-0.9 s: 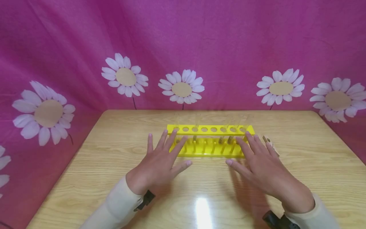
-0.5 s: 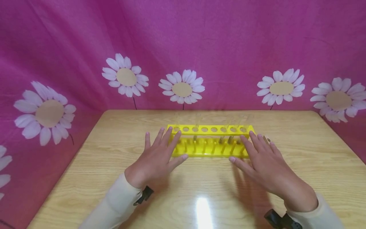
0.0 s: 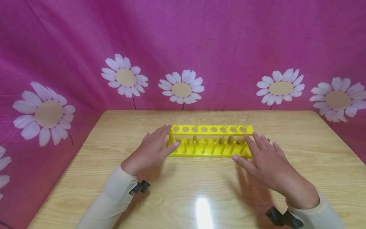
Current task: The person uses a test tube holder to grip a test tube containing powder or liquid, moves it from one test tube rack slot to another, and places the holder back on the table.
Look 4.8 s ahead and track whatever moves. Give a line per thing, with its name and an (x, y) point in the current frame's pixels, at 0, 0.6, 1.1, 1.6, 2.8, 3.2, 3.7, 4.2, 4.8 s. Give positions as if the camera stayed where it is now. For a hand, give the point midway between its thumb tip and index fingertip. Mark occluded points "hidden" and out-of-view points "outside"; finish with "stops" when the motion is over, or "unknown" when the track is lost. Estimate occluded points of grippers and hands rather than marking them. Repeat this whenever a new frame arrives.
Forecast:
left hand: (179, 134) (174, 128) (173, 127) (172, 126) (172, 128) stops
right hand: (239, 146) (250, 145) (264, 149) (269, 155) (271, 157) (272, 156) (273, 155) (275, 155) (273, 152)

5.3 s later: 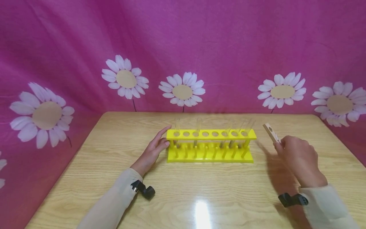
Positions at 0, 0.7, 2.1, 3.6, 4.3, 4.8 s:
wooden test tube holder: (277, 141) (277, 125) (228, 120) (214, 130) (212, 135) (210, 137)
right hand: (276, 146) (273, 127) (222, 125) (214, 139) (214, 143) (213, 145)

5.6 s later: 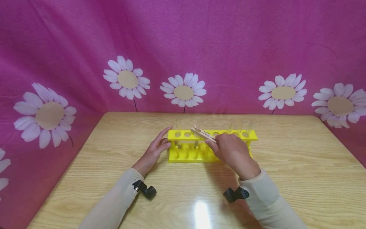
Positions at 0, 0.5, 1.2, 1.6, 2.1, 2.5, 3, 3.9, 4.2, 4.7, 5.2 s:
wooden test tube holder: (211, 139) (210, 138) (210, 133) (211, 132) (211, 129) (213, 128) (209, 128) (203, 133) (202, 135) (201, 137) (201, 139)
glass test tube with powder: (197, 134) (196, 133) (197, 128) (198, 125) (198, 121) (199, 119) (196, 118) (190, 125) (190, 128) (189, 131) (188, 133)
right hand: (213, 146) (211, 145) (213, 141) (213, 140) (213, 138) (214, 136) (211, 137) (205, 142) (205, 143) stops

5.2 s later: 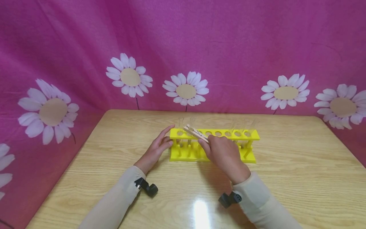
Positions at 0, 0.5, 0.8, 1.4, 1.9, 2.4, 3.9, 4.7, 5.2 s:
wooden test tube holder: (203, 138) (202, 138) (202, 139) (203, 137) (203, 133) (205, 130) (214, 132) (258, 131) (285, 132)
right hand: (206, 145) (206, 145) (207, 145) (207, 146) (206, 141) (207, 139) (213, 139) (257, 132) (280, 132)

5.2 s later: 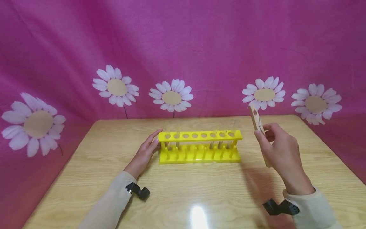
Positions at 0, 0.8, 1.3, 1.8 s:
wooden test tube holder: (261, 130) (262, 150) (262, 157) (261, 159)
right hand: (257, 129) (261, 152) (262, 160) (261, 162)

